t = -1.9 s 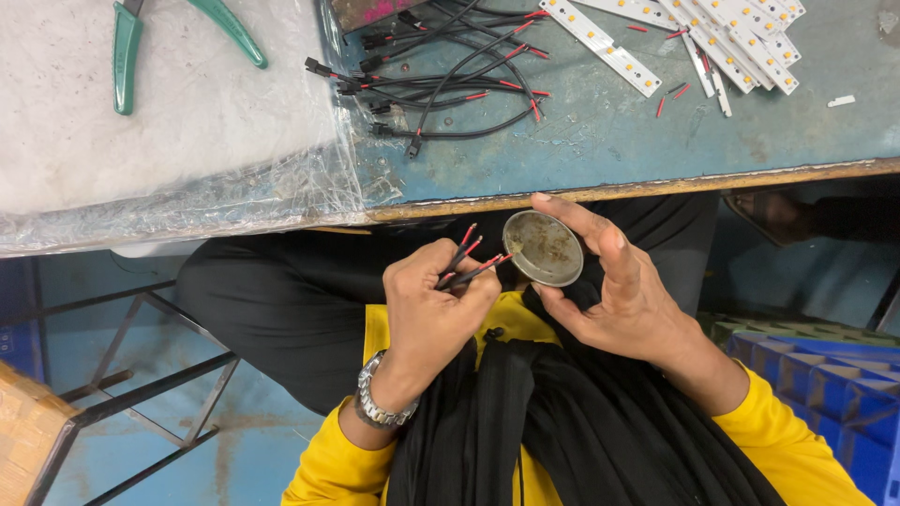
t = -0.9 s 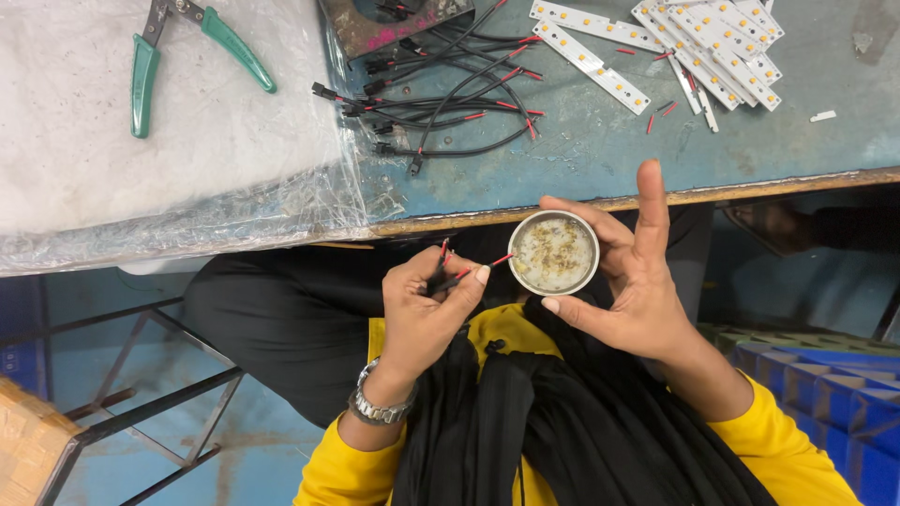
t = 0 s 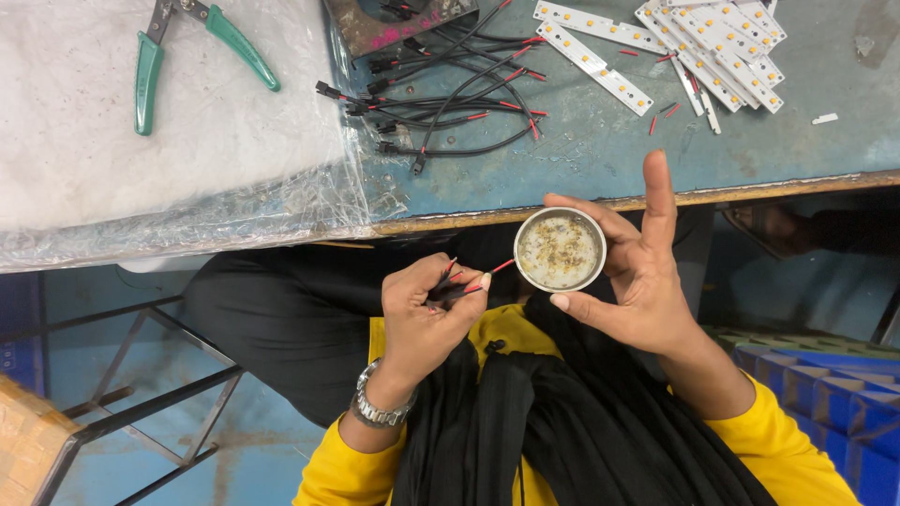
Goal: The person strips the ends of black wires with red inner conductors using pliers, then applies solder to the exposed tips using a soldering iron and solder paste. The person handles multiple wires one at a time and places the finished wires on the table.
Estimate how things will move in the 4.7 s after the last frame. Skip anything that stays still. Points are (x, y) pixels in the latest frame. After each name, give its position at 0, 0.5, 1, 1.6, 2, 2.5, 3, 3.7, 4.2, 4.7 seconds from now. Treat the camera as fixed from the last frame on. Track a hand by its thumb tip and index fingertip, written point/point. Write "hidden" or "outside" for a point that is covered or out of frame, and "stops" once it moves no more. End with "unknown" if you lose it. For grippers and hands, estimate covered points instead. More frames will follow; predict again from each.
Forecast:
round metal tin of solder paste: (560, 250) (554, 256) (552, 261) (551, 264) (553, 259) (480, 141) (245, 100) (247, 109) stops
bunch of black wires with red tips: (451, 284) (435, 270) (434, 267) (431, 267) (430, 267) (374, 287) (325, 278) (404, 279) (426, 296) (437, 293)
left hand: (481, 282)/(467, 286) (474, 275)/(460, 288) (475, 271)/(457, 286) (471, 271)/(455, 284) (471, 272)/(456, 284) (408, 282)/(403, 296) (345, 274)/(353, 285) (428, 271)/(431, 284) (451, 286)/(454, 295) (463, 294)/(463, 304)
right hand: (556, 296)/(658, 157) (552, 300)/(659, 179) (551, 304)/(653, 186) (551, 306)/(648, 196) (554, 305)/(651, 188) (504, 205)/(541, 21) (344, 134)/outside outside unknown

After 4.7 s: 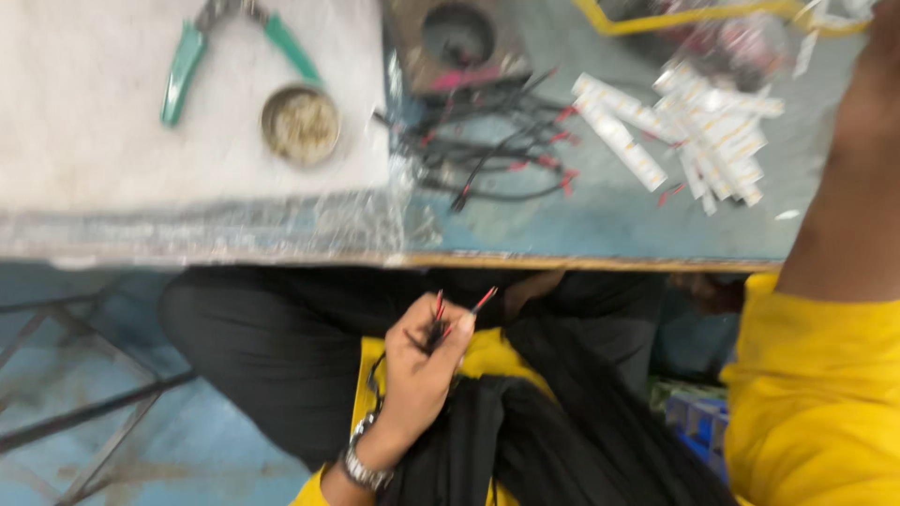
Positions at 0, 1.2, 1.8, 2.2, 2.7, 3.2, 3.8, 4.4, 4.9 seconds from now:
bunch of black wires with red tips: (437, 325) (438, 305) (419, 306) (431, 307) (404, 325) (407, 326) (422, 320) (449, 315) (449, 313)
yellow and blue soldering iron: hidden outside outside outside outside outside (717, 128) (798, 199) (783, 214)
left hand: (463, 329)/(461, 338) (461, 301)/(462, 310) (444, 298)/(446, 307) (456, 301)/(454, 310) (429, 319)/(430, 321) (432, 316)/(433, 324) (449, 313)/(448, 320) (473, 311)/(470, 320) (474, 311)/(473, 318)
right hand: outside (680, 25)/(691, 2) (559, 36)/outside (572, 18)/outside (562, 13)/outside (594, 21)/outside (659, 205)/(706, 156) (873, 200)/(816, 197) (828, 218)/(794, 210)

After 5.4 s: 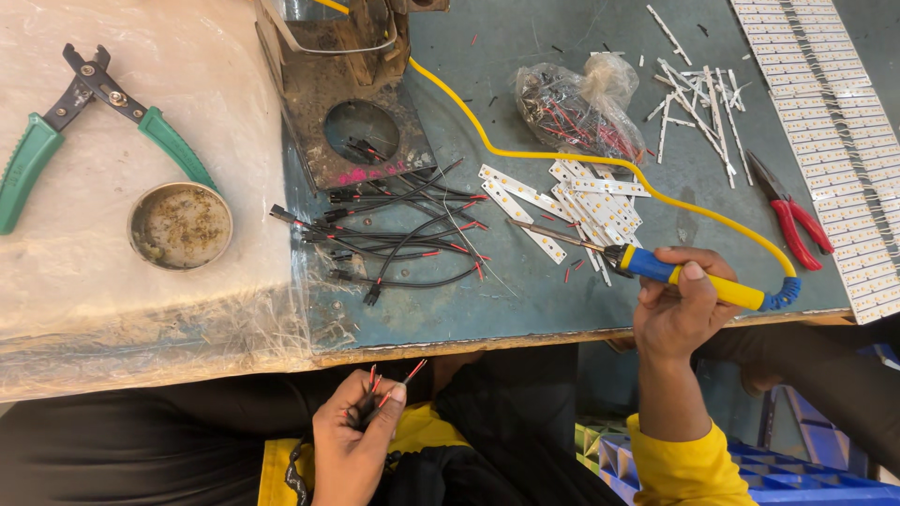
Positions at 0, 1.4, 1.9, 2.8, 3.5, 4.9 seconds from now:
bunch of black wires with red tips: (373, 398) (401, 382) (460, 330) (468, 328) (469, 326) (470, 320)
yellow and blue soldering iron: (658, 268) (668, 255) (649, 291) (621, 299) stops
left hand: (399, 390)/(398, 399) (426, 372)/(426, 366) (485, 319)/(483, 306) (495, 313)/(493, 315) (497, 312)/(496, 313) (497, 315)/(501, 323)
right hand: (697, 269)/(672, 263) (711, 247)/(681, 243) (676, 281)/(657, 279) (646, 289)/(627, 287) stops

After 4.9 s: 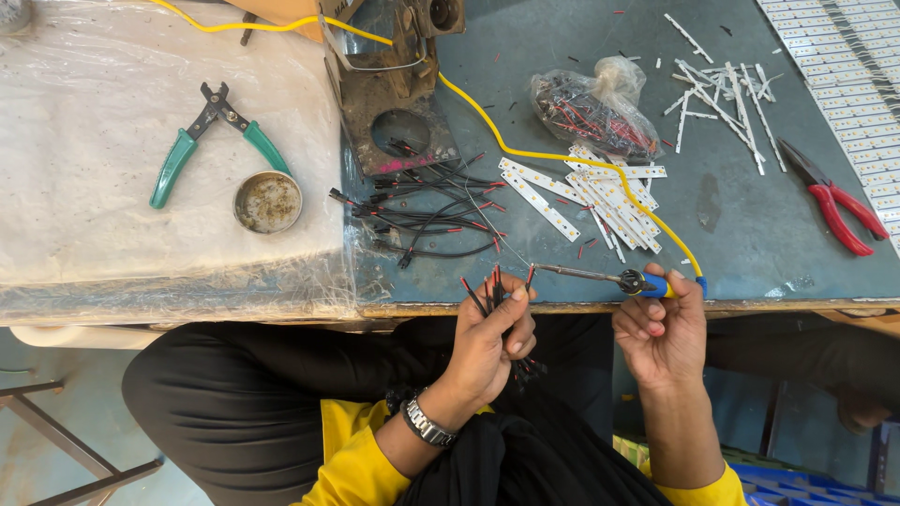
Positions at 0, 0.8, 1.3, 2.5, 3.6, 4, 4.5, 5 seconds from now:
bunch of black wires with red tips: (495, 297) (494, 299) (501, 316) (490, 299) (491, 294) (493, 295) (500, 295) (502, 290)
left hand: (519, 292)/(523, 300) (519, 295)/(523, 302) (511, 307)/(508, 319) (507, 293)/(503, 302) (509, 288)/(506, 292) (511, 290)/(507, 296) (523, 289)/(513, 298) (526, 286)/(516, 295)

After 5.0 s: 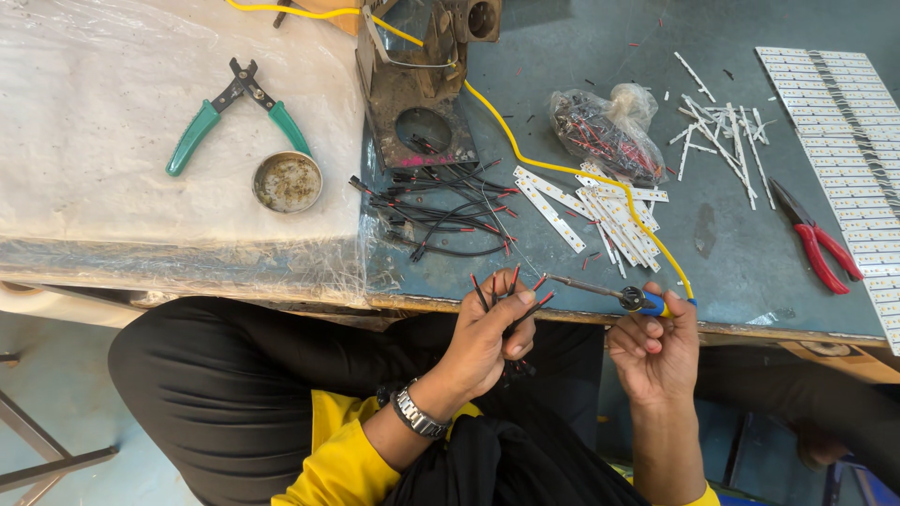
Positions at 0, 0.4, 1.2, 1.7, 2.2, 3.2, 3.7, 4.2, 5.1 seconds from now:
bunch of black wires with red tips: (505, 297) (503, 298) (505, 297) (496, 300) (476, 294) (465, 294) (472, 295) stops
yellow and blue soldering iron: (648, 302) (654, 298) (661, 304) (655, 316) (642, 319) (638, 318) (630, 311) stops
left hand: (529, 296)/(518, 303) (523, 295)/(514, 307) (509, 294)/(502, 292) (505, 302)/(495, 291) (483, 294)/(479, 275) (488, 293)/(482, 295) (500, 296)/(496, 291) stops
right hand: (672, 295)/(654, 292) (677, 291)/(660, 288) (691, 298)/(669, 292) (686, 311)/(664, 305) (672, 314)/(649, 308) (667, 313)/(648, 307) (655, 305)/(638, 301) stops

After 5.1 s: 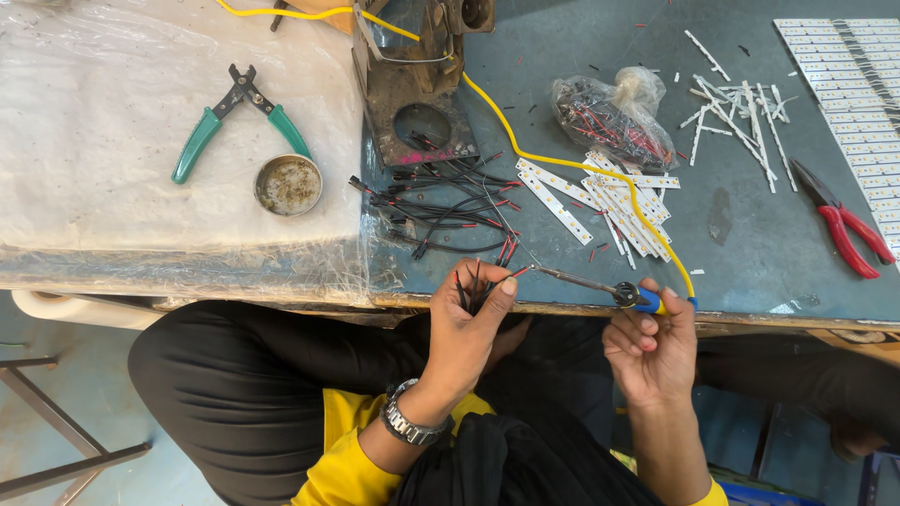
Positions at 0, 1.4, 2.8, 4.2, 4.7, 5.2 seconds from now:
bunch of black wires with red tips: (480, 287) (479, 292) (477, 288) (434, 306) (438, 313) (438, 320)
yellow and blue soldering iron: (643, 299) (641, 301) (648, 298) (694, 308) (704, 308) (704, 308)
left hand: (511, 288)/(506, 285) (514, 288)/(513, 284) (512, 286)/(507, 282) (459, 325)/(455, 324) (463, 329)/(464, 322) (462, 339)/(461, 334)
right hand: (669, 291)/(650, 287) (667, 293)/(649, 289) (672, 289)/(655, 285) (749, 303)/(714, 304) (760, 304)/(729, 305) (759, 303)/(724, 305)

